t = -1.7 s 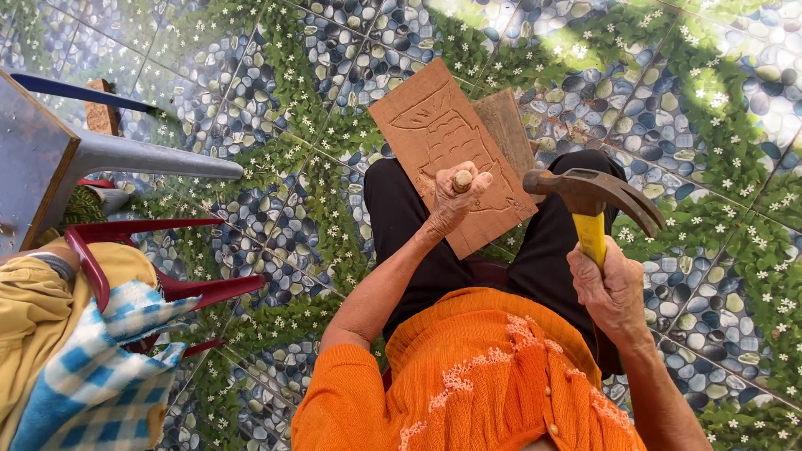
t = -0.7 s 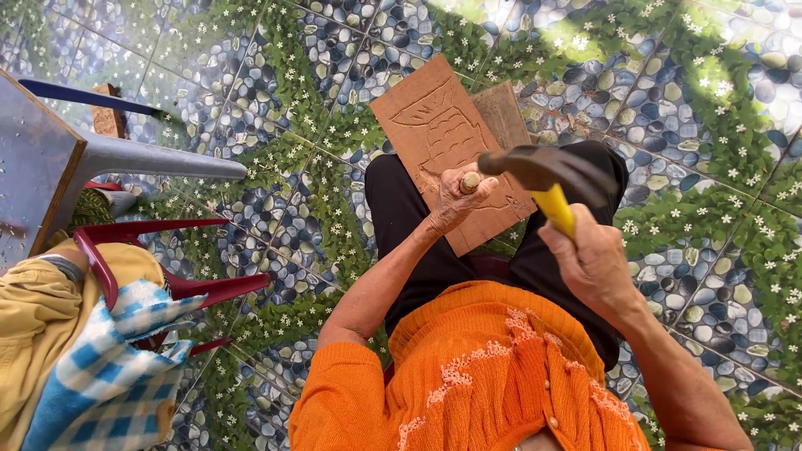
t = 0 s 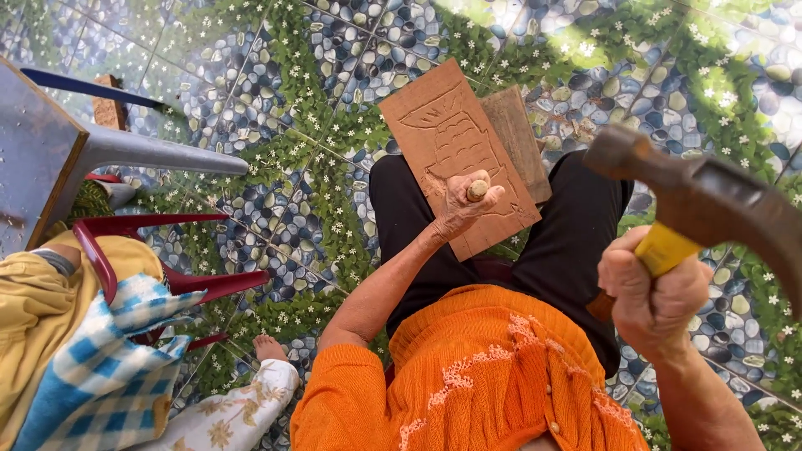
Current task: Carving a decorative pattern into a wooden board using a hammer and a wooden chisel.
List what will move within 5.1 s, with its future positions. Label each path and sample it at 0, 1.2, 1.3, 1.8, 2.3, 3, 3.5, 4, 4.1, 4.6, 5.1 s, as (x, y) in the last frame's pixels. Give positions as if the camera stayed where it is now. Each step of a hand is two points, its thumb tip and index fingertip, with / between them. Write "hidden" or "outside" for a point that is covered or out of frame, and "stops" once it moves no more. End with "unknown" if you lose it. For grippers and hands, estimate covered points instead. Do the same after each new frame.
claw hammer with yellow and black handle: (664, 248) (606, 233) (602, 232) (596, 238) (571, 244) (584, 248) (650, 250) (632, 252) (569, 243) (550, 231) (600, 240)
wooden-handled chisel: (474, 192) (457, 189) (457, 188) (462, 191) (473, 200) (477, 199) (479, 204) (477, 202) (476, 202) (474, 203) (438, 195)
left hand: (502, 188)/(477, 199) (484, 181)/(467, 195) (484, 180)/(465, 195) (490, 183)/(469, 197) (501, 198)/(493, 204) (501, 206)/(487, 207) (505, 202)/(478, 208) (503, 200)/(476, 205) (503, 198)/(487, 209) (504, 203)/(476, 208) (468, 182)/(439, 199)
right hand: (621, 254)/(611, 265) (586, 253)/(589, 264) (584, 253)/(587, 262) (577, 258)/(580, 265) (556, 253)/(554, 263) (573, 270)/(583, 279) (618, 264)/(616, 276) (601, 261)/(601, 278) (551, 250)/(556, 260) (543, 251)/(552, 258) (584, 261)/(586, 268)

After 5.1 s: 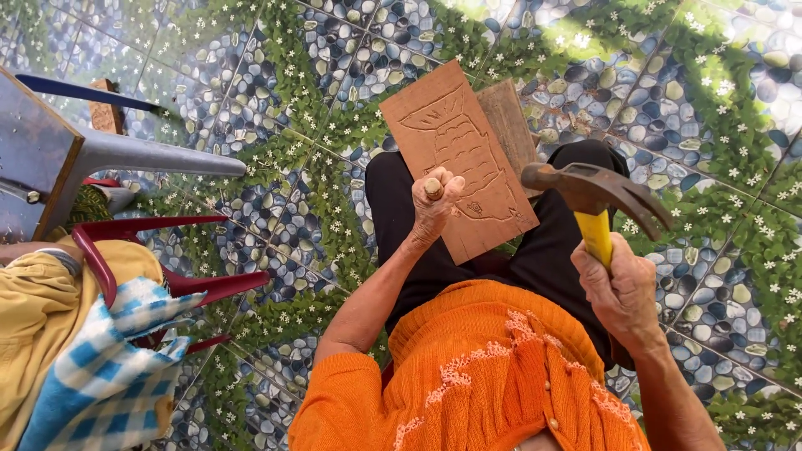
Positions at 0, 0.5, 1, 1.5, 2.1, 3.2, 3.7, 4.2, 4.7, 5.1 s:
claw hammer with yellow and black handle: (595, 233) (591, 235) (587, 234) (578, 189) (585, 169) (634, 137) (654, 115) (658, 122) (702, 123) (620, 162)
wooden-handled chisel: (434, 192) (446, 183) (457, 178) (477, 161) (484, 158) (487, 157) (491, 162) (494, 164) stops
left hand: (463, 178)/(435, 195) (473, 173)/(459, 186) (479, 175)/(467, 183) (498, 168)/(489, 164) (504, 164)/(487, 164) (504, 163)/(487, 165) (506, 168)/(492, 167) (509, 171)/(496, 169) stops
right hand: (580, 255)/(582, 261) (579, 258)/(579, 263) (576, 258)/(575, 258) (569, 206)/(555, 201) (576, 179)/(570, 187) (619, 148)/(609, 152) (635, 129)/(628, 134) (636, 140)/(628, 135) (675, 142)/(667, 140) (604, 179)/(595, 183)

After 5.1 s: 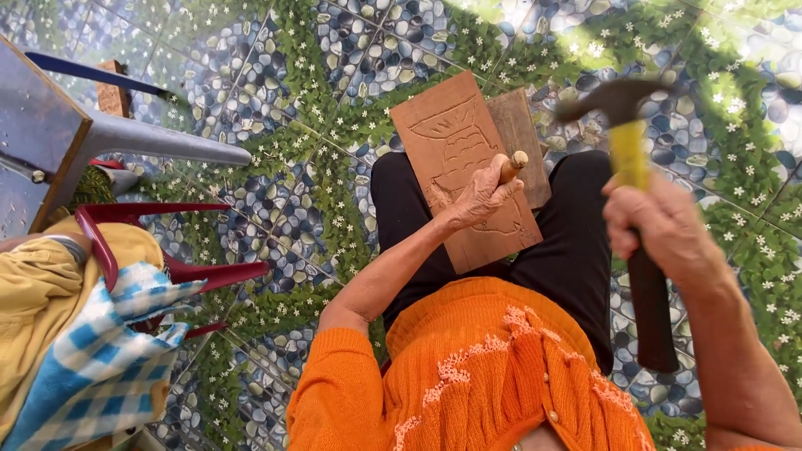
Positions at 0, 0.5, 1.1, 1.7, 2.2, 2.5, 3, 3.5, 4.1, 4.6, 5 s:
claw hammer with yellow and black handle: (633, 178) (634, 179) (711, 149) (661, 170) (622, 202) (660, 210) (618, 201) (703, 175) (613, 202) (596, 203) (637, 210)
wooden-handled chisel: (505, 173) (505, 171) (507, 173) (507, 173) (514, 166) (524, 158) (489, 174) (499, 183) (499, 182) (499, 181) (521, 174)
left hand: (518, 182)/(502, 178) (520, 180)/(505, 176) (520, 182)/(503, 177) (521, 182)/(506, 177) (526, 176)/(512, 171) (531, 168)/(523, 165) (506, 181)/(492, 178) (516, 189)/(499, 187) (514, 189)/(500, 187) (514, 187)/(501, 186) (532, 182)/(519, 179)
right hand: (616, 194)/(607, 197) (619, 193)/(608, 197) (661, 171)/(654, 183) (635, 190)/(621, 227) (607, 211)/(606, 217) (640, 218)/(635, 221) (604, 217)/(598, 218) (659, 193)/(650, 196) (604, 215)/(587, 230) (584, 220)/(585, 225) (620, 226)/(615, 231)

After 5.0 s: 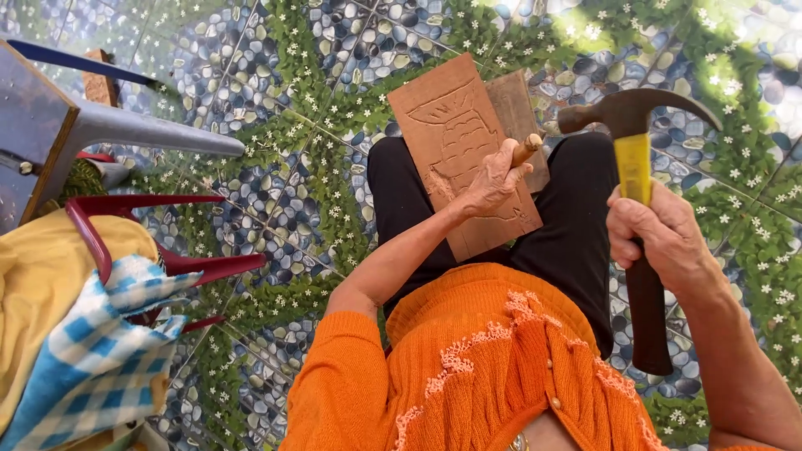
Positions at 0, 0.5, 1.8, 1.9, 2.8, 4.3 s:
claw hammer with yellow and black handle: (635, 185) (632, 185) (682, 169) (761, 159) (673, 189) (693, 185)
wooden-handled chisel: (516, 157) (501, 164) (491, 169) (494, 172) (511, 145) (495, 179)
left hand: (528, 165)/(515, 161) (517, 169)/(499, 168) (508, 174)/(493, 173) (510, 176)/(496, 175) (523, 153)/(506, 150) (512, 182)/(499, 179)
right hand: (618, 202)/(614, 207) (616, 200)/(613, 205) (651, 203)/(645, 202) (714, 175)/(707, 187) (651, 200)/(649, 206) (665, 208)/(655, 217)

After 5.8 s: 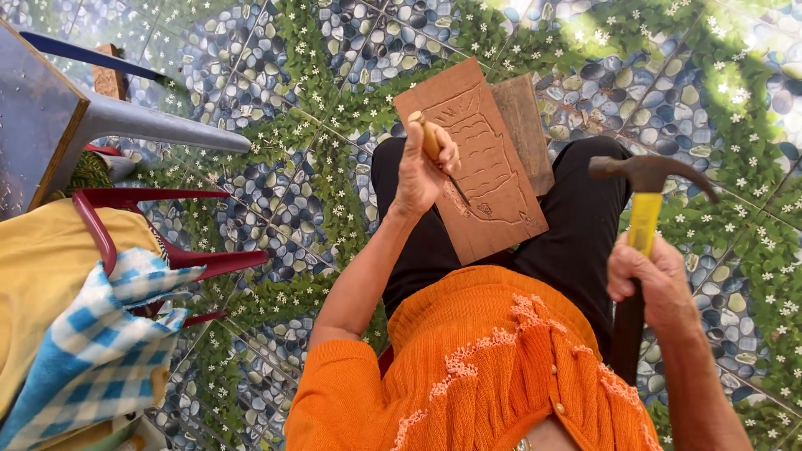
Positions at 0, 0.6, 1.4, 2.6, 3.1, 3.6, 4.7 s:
claw hammer with yellow and black handle: (640, 238) (576, 230) (577, 228) (577, 227) (668, 196) (735, 160) (646, 180)
wooden-handled chisel: (436, 153) (448, 173) (423, 167) (470, 183) (489, 178) (497, 180) (496, 179)
left hand: (416, 129)/(442, 149) (402, 154)/(462, 181) (367, 134)/(412, 163) (466, 167)/(487, 181) (510, 184)/(501, 180) (517, 187)/(504, 184) (528, 189)/(506, 190)
right hand: (620, 250)/(624, 263) (560, 238)/(566, 246) (564, 231)/(563, 240) (566, 230)/(563, 239) (629, 202)/(625, 211) (695, 175)/(687, 187) (627, 194)/(637, 209)

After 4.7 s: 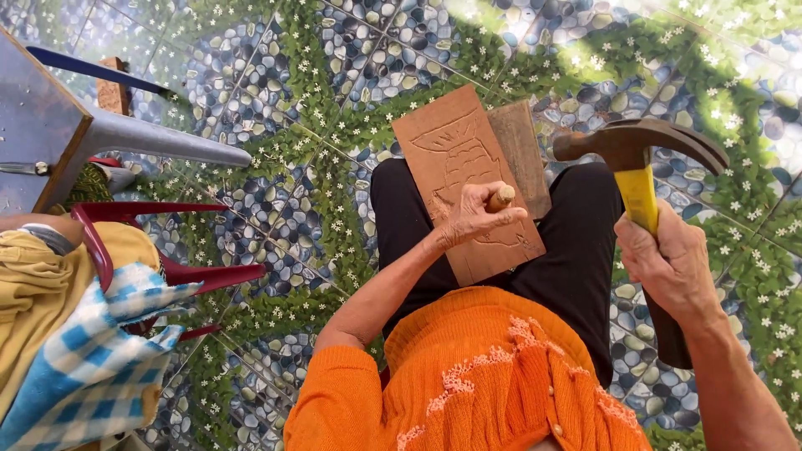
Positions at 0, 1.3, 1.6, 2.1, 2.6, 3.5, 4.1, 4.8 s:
claw hammer with yellow and black handle: (640, 210) (575, 234) (649, 206) (594, 226) (644, 201) (614, 200) (611, 191) (721, 190)
left hand: (524, 214)/(503, 214) (518, 208)/(498, 220) (514, 203)/(498, 216) (516, 201)/(498, 216) (514, 201)/(494, 216) (514, 201)/(486, 215) stops
right hand: (621, 224)/(632, 239) (567, 253)/(576, 257) (630, 228)/(636, 251) (587, 241)/(602, 253) (614, 211)/(618, 222) (607, 224)/(617, 236) (602, 215)/(613, 223) (685, 210)/(677, 238)

